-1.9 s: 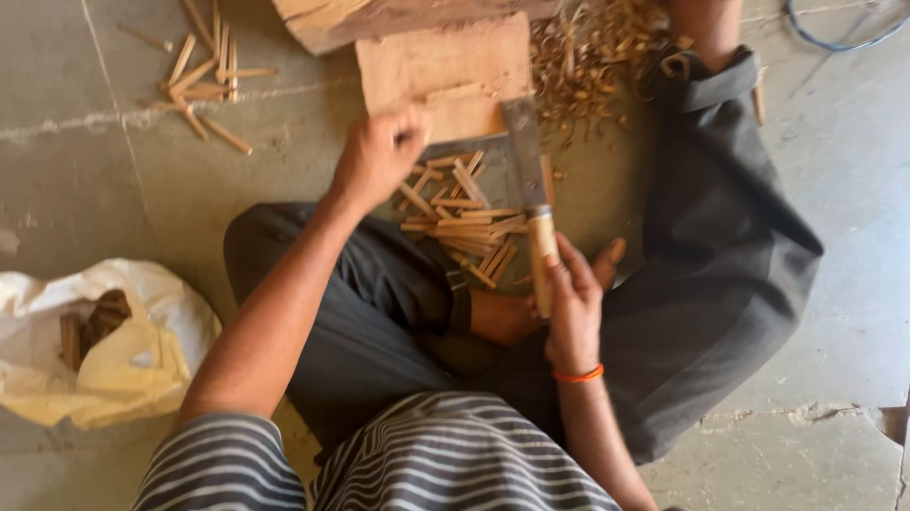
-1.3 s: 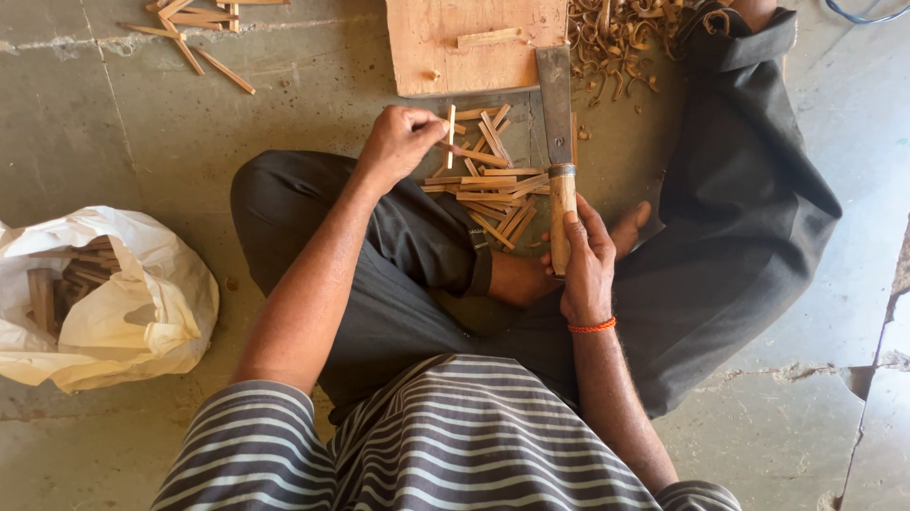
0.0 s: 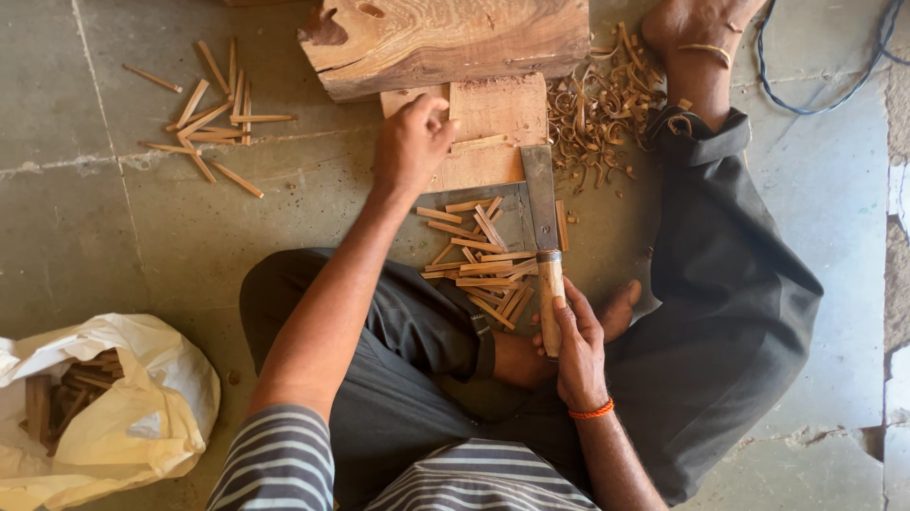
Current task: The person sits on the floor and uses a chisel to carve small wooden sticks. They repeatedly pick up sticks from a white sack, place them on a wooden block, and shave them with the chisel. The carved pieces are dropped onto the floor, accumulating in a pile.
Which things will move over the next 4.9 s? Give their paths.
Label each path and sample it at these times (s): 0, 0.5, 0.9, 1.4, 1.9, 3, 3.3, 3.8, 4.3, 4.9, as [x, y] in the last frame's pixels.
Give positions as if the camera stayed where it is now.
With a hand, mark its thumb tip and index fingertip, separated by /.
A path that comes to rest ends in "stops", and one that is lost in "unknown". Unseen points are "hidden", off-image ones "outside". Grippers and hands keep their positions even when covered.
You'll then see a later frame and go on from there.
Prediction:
wooden-handled chisel: [547, 251] [546, 250] [546, 248] [551, 237] [523, 237] [520, 240] [507, 237] [501, 188] [499, 183] [572, 213]
thin wooden stick: [449, 111] [480, 107] [476, 115] [475, 116] [474, 111] [476, 111] [469, 112] [471, 104] stops
left hand: [452, 122]/[443, 108] [480, 124]/[481, 122] [486, 156]/[480, 120] [483, 154]/[474, 122] [476, 148]/[476, 115] [477, 150]/[477, 116] [475, 135]/[477, 135] [478, 138]/[482, 135] [475, 138]/[481, 136] [481, 142]/[484, 130]
right hand: [560, 301]/[558, 277] [557, 300]/[556, 276] [556, 301]/[557, 276] [555, 299]/[566, 264] [541, 297]/[547, 264] [538, 300]/[546, 267] [517, 296]/[529, 264] [511, 249]/[520, 219] [508, 237]/[517, 207] [580, 279]/[583, 243]

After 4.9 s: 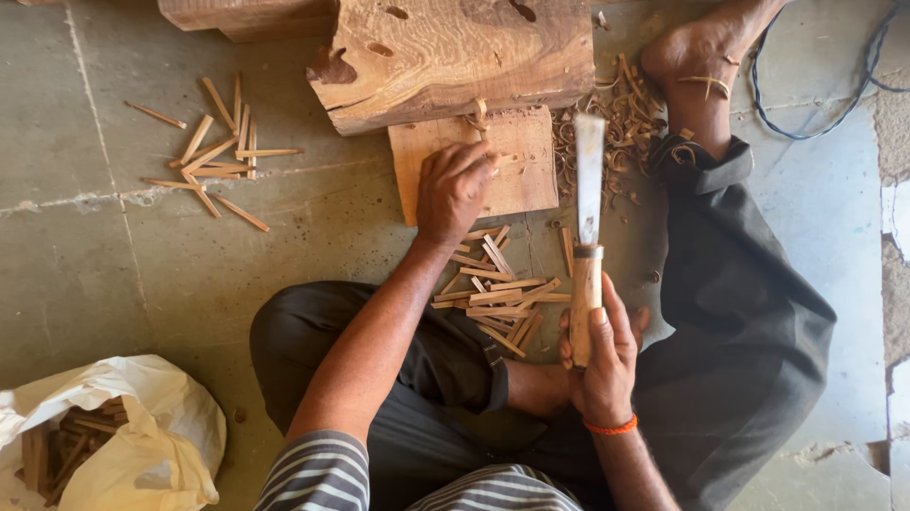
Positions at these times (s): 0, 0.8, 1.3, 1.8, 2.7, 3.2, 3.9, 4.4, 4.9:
wooden-handled chisel: [587, 244] [536, 268] [517, 214] [588, 268] [559, 259] [562, 257] [552, 258] [520, 243] [520, 227]
thin wooden stick: [482, 133] [488, 138] [496, 150] [505, 164] [487, 139] [489, 134] [491, 133] [490, 134] [497, 123]
left hand: [491, 171]/[493, 159] [491, 169]/[499, 164] [488, 171]/[496, 159] [489, 141]/[486, 140] [497, 178]/[491, 153] [496, 171]/[498, 153] [490, 167]/[497, 142] [486, 167]/[495, 156] [486, 163]/[498, 156]
right hand: [599, 312]/[599, 273] [551, 332]/[556, 297] [526, 276]/[536, 241] [595, 331]/[599, 294] [567, 324]/[577, 287] [570, 321]/[580, 287] [562, 321]/[571, 284] [526, 302]/[539, 267] [526, 286]/[536, 251]

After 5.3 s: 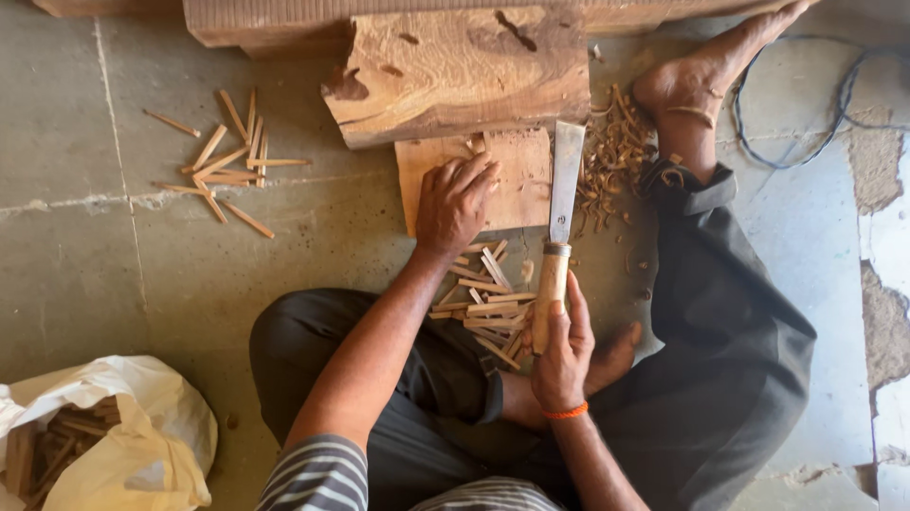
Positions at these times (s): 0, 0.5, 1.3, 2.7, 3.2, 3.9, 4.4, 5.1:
wooden-handled chisel: [557, 243] [532, 266] [540, 264] [514, 246] [538, 259] [524, 294] [665, 273] [698, 294]
thin wooden stick: [483, 152] [486, 152] [487, 150] [489, 146] [456, 158] [280, 208] stops
left hand: [490, 181]/[489, 161] [492, 186]/[489, 170] [480, 191]/[495, 174] [481, 184]/[493, 176] [459, 176]/[452, 166] [470, 144]/[472, 159] [419, 222]/[398, 200] [490, 253]/[480, 248]
right hand: [559, 308]/[567, 274] [542, 328]/[552, 295] [547, 323]/[556, 291] [525, 305]/[533, 274] [542, 323]/[544, 288] [533, 347]/[536, 317] [667, 349]/[622, 372] [702, 367]/[657, 338]

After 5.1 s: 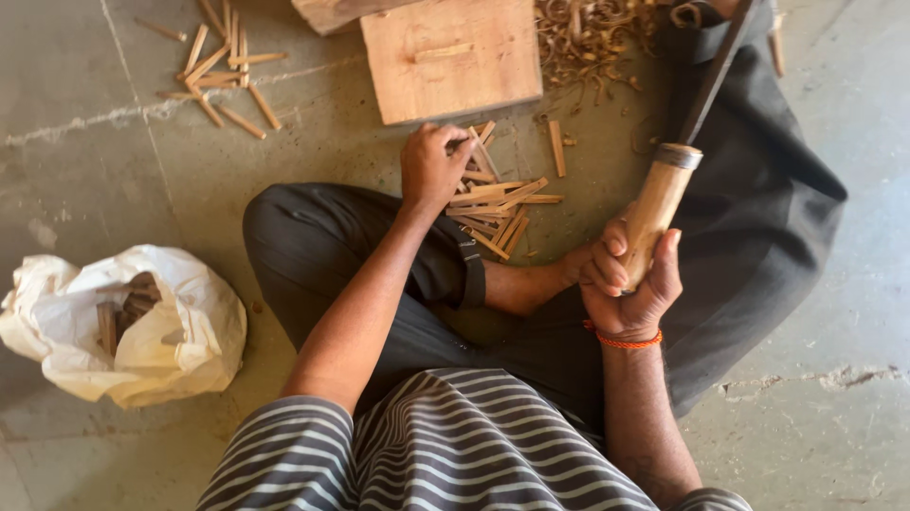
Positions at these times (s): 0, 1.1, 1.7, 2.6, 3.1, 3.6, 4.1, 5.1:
wooden-handled chisel: [681, 145] [668, 144] [613, 133] [512, 170] [494, 172] [488, 175] [478, 171] [525, 150]
thin wooden stick: [483, 152] [455, 114] [436, 35] [443, 40] [441, 37] stops
left hand: [470, 144]/[461, 140] [431, 109]/[426, 87] [453, 77]/[440, 57] [462, 83]/[455, 46] [451, 83]/[457, 47] [446, 75]/[445, 62] [442, 76]/[450, 74] [461, 83]/[459, 60]
right hand: [685, 232]/[634, 206] [672, 231]/[624, 231] [625, 207]/[608, 187] [523, 228]/[538, 192] [502, 229]/[521, 196] [494, 232]/[514, 201] [478, 224]/[500, 192] [526, 213]/[545, 180]

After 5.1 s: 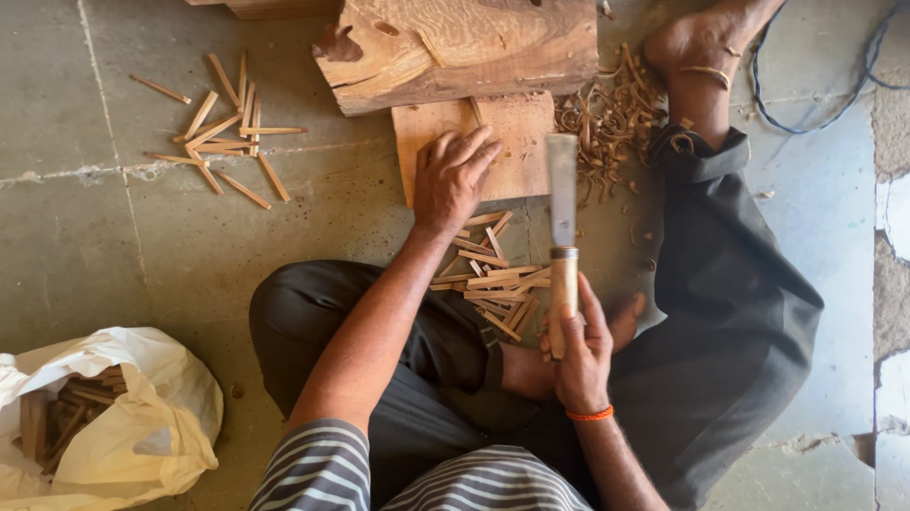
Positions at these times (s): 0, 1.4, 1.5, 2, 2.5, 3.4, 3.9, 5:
wooden-handled chisel: [563, 247] [512, 227] [507, 205] [579, 245] [546, 257] [505, 206] [572, 223] [501, 201]
right hand: [568, 310]/[578, 275] [518, 271]/[531, 238] [514, 264]/[526, 233] [583, 302]/[588, 270] [557, 318]/[566, 282] [515, 254]/[527, 224] [581, 293]/[582, 254] [509, 249]/[517, 218]

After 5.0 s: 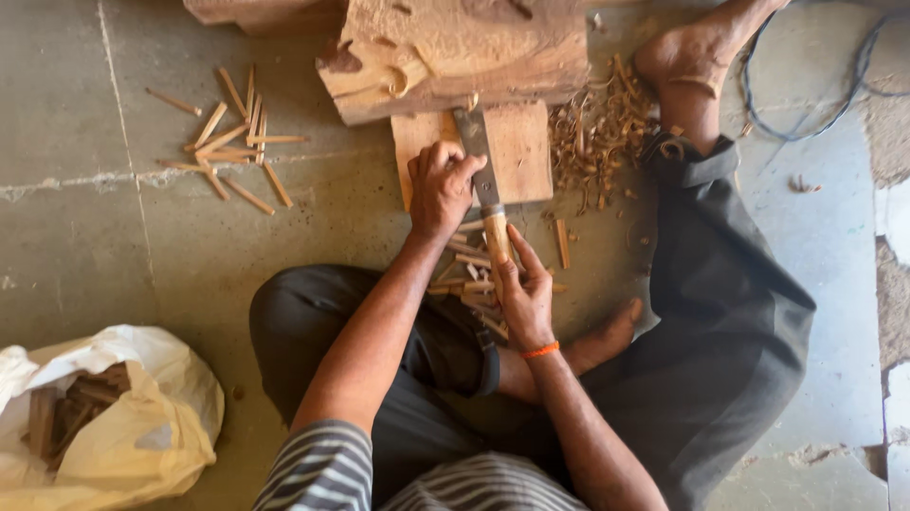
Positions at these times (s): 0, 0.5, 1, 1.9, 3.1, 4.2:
wooden-handled chisel: [492, 209] [542, 250] [509, 255] [525, 256] [523, 259] [549, 261]
thin wooden stick: hidden [466, 131] [463, 135] [430, 125] [207, 151] [228, 165]
left hand: [472, 172]/[479, 163] [481, 171]/[480, 159] [476, 169]/[477, 153] [416, 137]/[409, 122] [235, 158]/[183, 146] [472, 243]/[461, 240]
right hand: [500, 255]/[508, 225] [553, 303]/[554, 272] [520, 311]/[530, 277] [535, 309]/[541, 276] [530, 309]/[536, 277] [564, 311]/[565, 284]

